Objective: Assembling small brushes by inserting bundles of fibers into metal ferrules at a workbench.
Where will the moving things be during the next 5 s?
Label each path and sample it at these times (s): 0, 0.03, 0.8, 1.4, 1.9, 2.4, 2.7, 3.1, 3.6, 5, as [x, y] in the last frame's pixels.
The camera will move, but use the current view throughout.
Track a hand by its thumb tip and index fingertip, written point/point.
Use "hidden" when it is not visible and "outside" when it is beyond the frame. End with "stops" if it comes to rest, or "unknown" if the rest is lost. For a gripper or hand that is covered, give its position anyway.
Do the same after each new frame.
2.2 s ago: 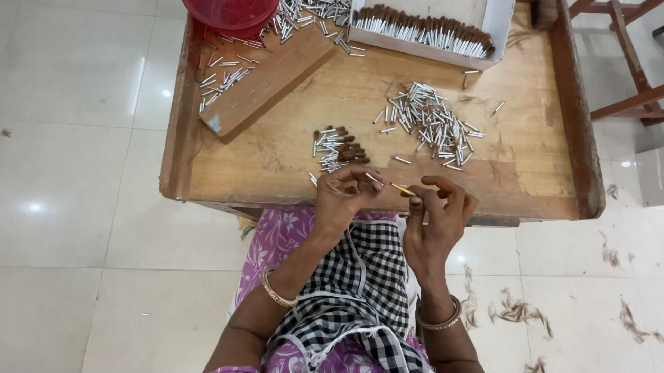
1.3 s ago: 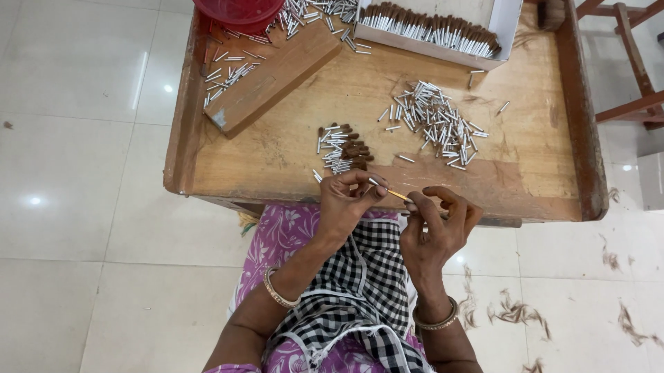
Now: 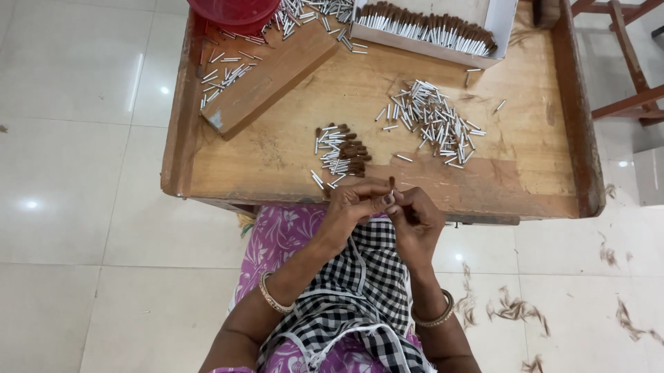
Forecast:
thin yellow-tipped stick tool: hidden hidden hidden [402, 181] [402, 185] [435, 193] [455, 198] hidden hidden [350, 243]
metal ferrule with brown bristles: [391, 191] [390, 190] [388, 176] hidden hidden hidden hidden hidden hidden hidden
metal ferrule with brown bristles: hidden hidden hidden hidden [372, 170] [396, 185] [399, 191] [388, 186] [391, 183] hidden
left hand: [388, 199]/[396, 195] [386, 196]/[393, 193] [380, 187]/[381, 177] [381, 179]/[390, 166] [381, 175]/[378, 171] [387, 190]/[395, 183] [378, 192]/[395, 185] [388, 188]/[393, 186] [381, 192]/[388, 188] outside/[388, 323]
right hand: [389, 202]/[393, 205] [390, 202]/[392, 203] [395, 175]/[392, 171] [412, 173]/[402, 168] [417, 191]/[408, 182] [407, 187]/[403, 174] [408, 185]/[405, 187] [392, 195]/[392, 188] [398, 184]/[395, 174] [358, 240]/[352, 235]

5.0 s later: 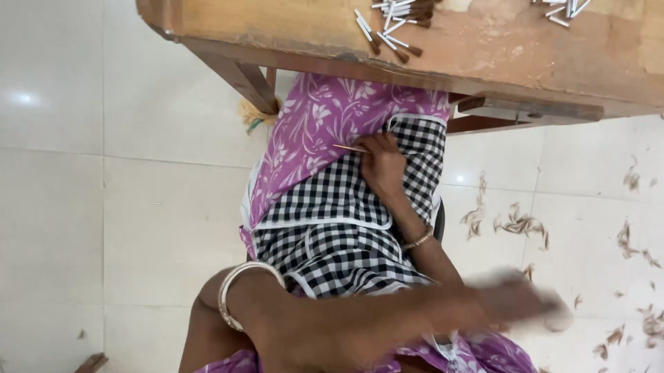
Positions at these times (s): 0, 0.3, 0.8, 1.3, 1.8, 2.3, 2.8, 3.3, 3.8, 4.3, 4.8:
thin yellow-tipped stick tool: [355, 149] [392, 131] [438, 143] [460, 144] [499, 146] [468, 84] [472, 80] [543, 101] [432, 125] [499, 77] [482, 87]
metal ferrule with brown bristles: hidden hidden hidden hidden hidden [411, 59] [427, 50] [453, 93] [432, 53] hidden hidden
metal ferrule with brown bristles: hidden hidden hidden outside outside outside outside outside outside outside [548, 6]
left hand: [347, 338]/[434, 252] outside/[419, 334] [359, 220]/[355, 198] [408, 127]/[421, 98] [451, 94]/[474, 79] [423, 69]/[425, 57] [427, 65]/[437, 43] [442, 97]/[462, 81] [428, 74]/[434, 56] [459, 76]/[473, 59] [442, 77]/[440, 72]
right hand: [365, 147]/[358, 140] [403, 134]/[392, 121] [435, 127]/[433, 116] [513, 54]/[519, 43] [502, 92]/[509, 82] [492, 97]/[482, 80] [474, 89]/[473, 78] [474, 88]/[461, 87] [445, 102]/[445, 104] [507, 69]/[509, 49] [505, 96]/[498, 84]

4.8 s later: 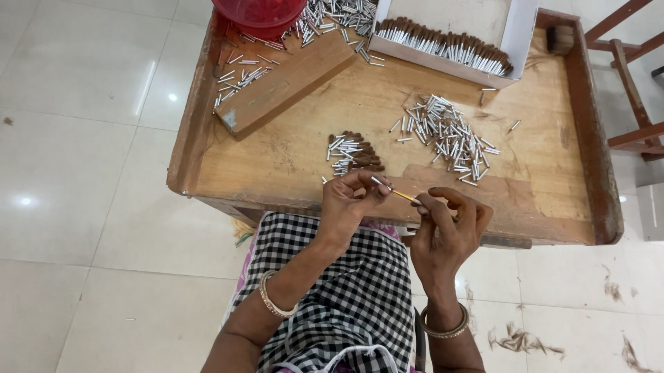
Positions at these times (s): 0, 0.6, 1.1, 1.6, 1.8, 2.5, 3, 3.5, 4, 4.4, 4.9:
thin yellow-tipped stick tool: [412, 199] hidden hidden [414, 146] [402, 140] [432, 179] [422, 170] [413, 162] [405, 155] [423, 199] [414, 201]
metal ferrule with brown bristles: [379, 182] [401, 189] [407, 186] hidden hidden hidden hidden hidden hidden hidden hidden
metal ferrule with brown bristles: hidden hidden hidden hidden hidden [401, 160] [412, 183] [400, 189] hidden hidden hidden
metal ferrule with brown bristles: hidden hidden hidden hidden hidden hidden [401, 170] [401, 170] [393, 176] [387, 180] [380, 185]
left hand: [388, 193]/[386, 189] [391, 202]/[398, 190] [393, 207]/[397, 198] [351, 165]/[364, 151] [369, 162]/[373, 149] [409, 166]/[410, 162] [401, 189]/[410, 179] [397, 192]/[402, 188] [360, 155]/[363, 141] [401, 193]/[409, 177] [389, 192]/[389, 186]
right hand: [429, 204]/[420, 198] [417, 199]/[415, 189] [421, 200]/[414, 192] [421, 157]/[421, 138] [419, 155]/[414, 141] [444, 187]/[440, 179] [428, 188]/[424, 175] [411, 195]/[409, 185] [405, 165]/[413, 160] [427, 190]/[419, 178] [432, 208]/[421, 198]

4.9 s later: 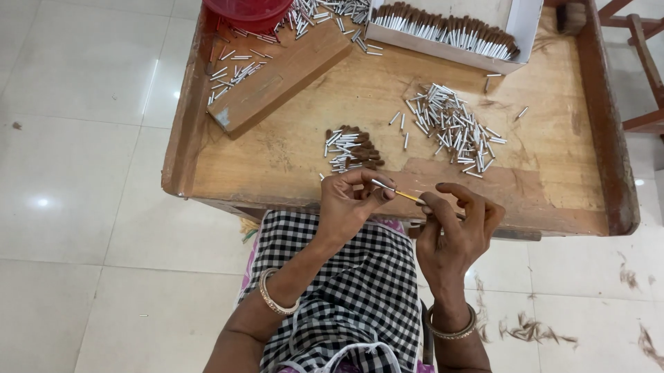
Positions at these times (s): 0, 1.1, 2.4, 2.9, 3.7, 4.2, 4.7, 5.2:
thin yellow-tipped stick tool: [417, 200] [461, 214] [432, 189] [415, 196] [463, 213] [401, 222] [452, 202] [411, 132]
metal ferrule with brown bristles: [382, 184] [410, 197] hidden hidden hidden hidden hidden hidden
metal ferrule with brown bristles: hidden hidden [392, 176] [386, 182] [405, 197] [379, 176] [396, 196] hidden
left hand: [391, 191]/[392, 185] [395, 205]/[410, 190] [395, 177]/[395, 171] [391, 184]/[390, 179] [390, 195]/[403, 190] [384, 182]/[387, 188] [382, 194]/[392, 186] [371, 161]/[374, 140]
right hand: [436, 207]/[424, 197] [428, 191]/[420, 191] [419, 193]/[427, 176] [429, 198]/[418, 191] [421, 193]/[414, 192] [395, 198]/[397, 203] [407, 193]/[404, 188] [417, 144]/[417, 137]

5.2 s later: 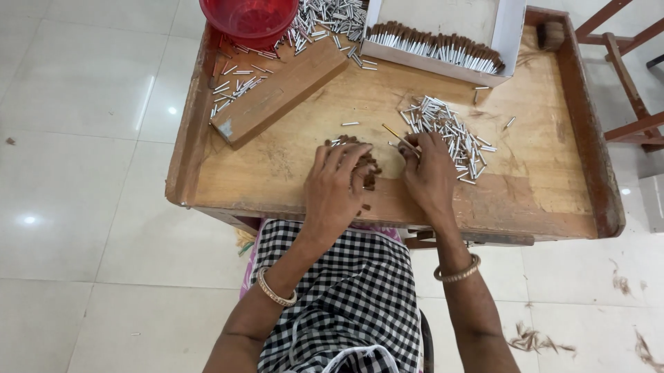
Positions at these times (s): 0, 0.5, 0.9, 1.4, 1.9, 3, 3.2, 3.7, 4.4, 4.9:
thin yellow-tipped stick tool: [403, 140] [416, 192] [408, 200] [463, 221] hidden [428, 189] [418, 197] hidden hidden [421, 142]
metal ferrule with brown bristles: hidden [375, 177] [379, 188] [402, 205] [397, 194] hidden hidden hidden hidden hidden
metal ferrule with brown bristles: hidden hidden hidden hidden hidden [389, 179] [385, 181] [399, 189] [393, 196] hidden
left hand: [365, 168]/[368, 147] [380, 178]/[379, 176] [387, 189]/[384, 186] [392, 211]/[399, 203] [397, 201]/[404, 200] [395, 181]/[393, 178] [393, 186]/[391, 180] [395, 196]/[398, 186] [394, 199]/[402, 199] [341, 168]/[354, 144]
right hand: [408, 151]/[408, 145] [425, 196]/[417, 192] [420, 205]/[410, 197] [408, 199]/[407, 197] [405, 206]/[403, 199] [426, 198]/[425, 183] [433, 202]/[423, 196] [425, 197]/[423, 188] [397, 206]/[400, 197] [434, 158]/[436, 149]

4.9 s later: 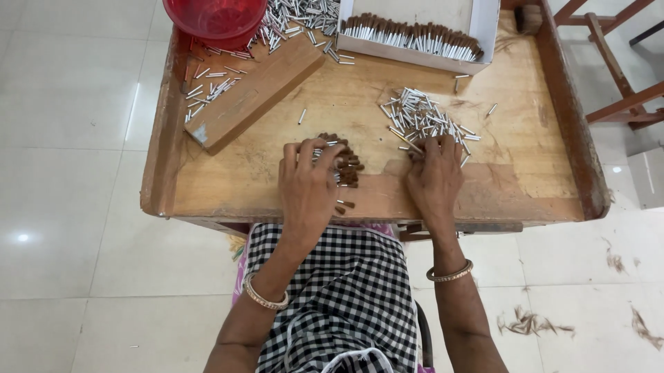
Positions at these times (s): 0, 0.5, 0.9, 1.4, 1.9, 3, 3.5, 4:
thin yellow-tipped stick tool: [407, 141] [416, 176] [405, 193] [398, 191] [449, 204] [398, 172] [406, 184] [394, 194]
metal ferrule with brown bristles: hidden [392, 182] [364, 180] [366, 179] [386, 202] hidden hidden hidden
left hand: [326, 172]/[338, 147] [384, 184]/[384, 174] [375, 185]/[374, 178] [367, 188]/[368, 173] [375, 206]/[387, 197] [374, 177]/[384, 164] [383, 176]/[381, 170] [370, 179]/[374, 173]
right hand: [420, 156]/[421, 147] [397, 178]/[395, 176] [420, 197]/[411, 191] [401, 197]/[396, 192] [402, 195]/[397, 198] [411, 173]/[403, 159] [422, 189]/[414, 183] [404, 202]/[399, 194]

